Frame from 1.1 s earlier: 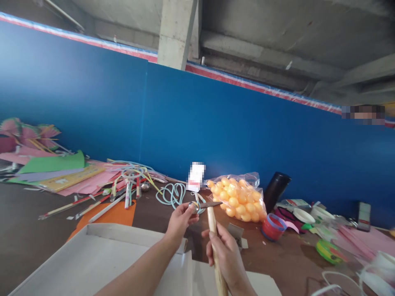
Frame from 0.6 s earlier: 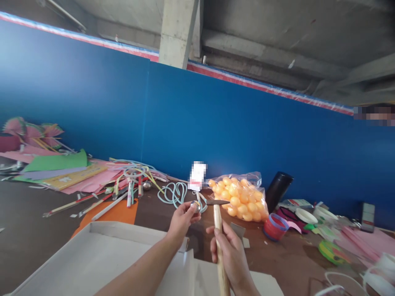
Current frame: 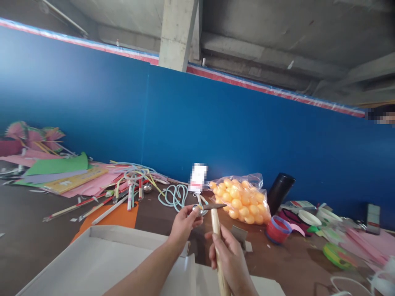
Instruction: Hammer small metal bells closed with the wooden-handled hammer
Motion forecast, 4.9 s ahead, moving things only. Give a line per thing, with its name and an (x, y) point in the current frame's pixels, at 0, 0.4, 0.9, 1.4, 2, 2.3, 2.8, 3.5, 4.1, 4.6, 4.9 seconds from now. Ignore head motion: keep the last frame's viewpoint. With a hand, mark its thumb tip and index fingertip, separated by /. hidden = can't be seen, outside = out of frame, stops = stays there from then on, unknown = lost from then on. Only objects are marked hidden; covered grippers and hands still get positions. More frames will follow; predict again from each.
right hand: (215, 231)/(209, 227) (221, 230)/(216, 222) (214, 231)/(210, 220) (216, 231)/(211, 222) (219, 230)/(215, 219) stops

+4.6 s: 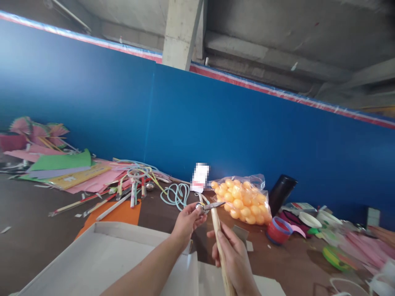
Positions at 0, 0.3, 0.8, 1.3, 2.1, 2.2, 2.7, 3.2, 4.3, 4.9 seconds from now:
wooden-handled hammer: (218, 234) (223, 235) (222, 235) (223, 234) (217, 235) (221, 234) (223, 240) (218, 244) (216, 249) (219, 253)
right hand: (219, 230)/(215, 219) (223, 230)/(217, 220) (222, 229)/(218, 219) (223, 229)/(218, 219) (220, 230)/(217, 217) (222, 230)/(217, 219) (222, 227)/(217, 226) (215, 232)/(211, 231) (211, 237)/(209, 228) (245, 239)/(242, 241)

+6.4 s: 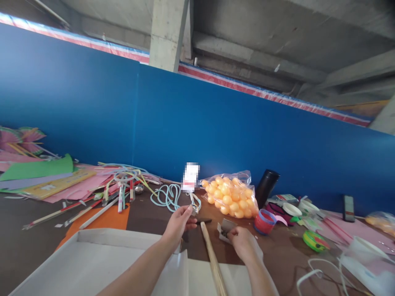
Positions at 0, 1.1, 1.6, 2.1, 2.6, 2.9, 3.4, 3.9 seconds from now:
small metal bell: (194, 210) (196, 211) (196, 211) (196, 212) (193, 209) (193, 209) (201, 206) (198, 205)
left hand: (193, 207)/(193, 209) (194, 208)/(196, 210) (195, 208)/(196, 210) (195, 208)/(196, 210) (191, 206)/(193, 207) (190, 207)/(193, 206) (197, 202)/(201, 203) (194, 203)/(199, 203)
right hand: (230, 233)/(230, 236) (225, 232)/(225, 234) (230, 223)/(228, 226) (230, 214)/(229, 217) (210, 204)/(210, 203) (210, 210)/(209, 207) (214, 209)/(213, 206) (209, 210)/(209, 208)

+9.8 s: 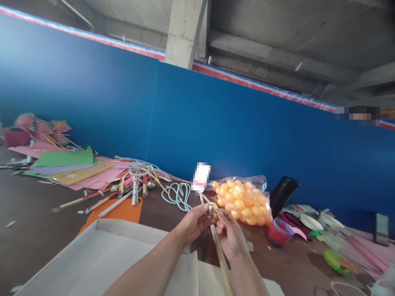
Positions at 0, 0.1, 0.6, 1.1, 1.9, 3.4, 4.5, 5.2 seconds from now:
wooden-handled hammer: (219, 249) (219, 249) (219, 249) (219, 249) (219, 249) (221, 234) (216, 231) (214, 231)
small metal bell: (212, 209) (212, 209) (212, 209) (212, 209) (210, 207) (195, 206) stops
left hand: (208, 206)/(213, 208) (208, 206)/(213, 208) (209, 207)/(214, 208) (209, 206)/(214, 209) (207, 205)/(212, 206) (190, 205)/(193, 205) stops
right hand: (220, 212)/(220, 212) (220, 213)/(220, 213) (220, 213)/(219, 212) (219, 213)/(219, 215) (226, 210)/(225, 211) (218, 230)/(214, 234) (216, 232)/(212, 217) (216, 232)/(211, 220)

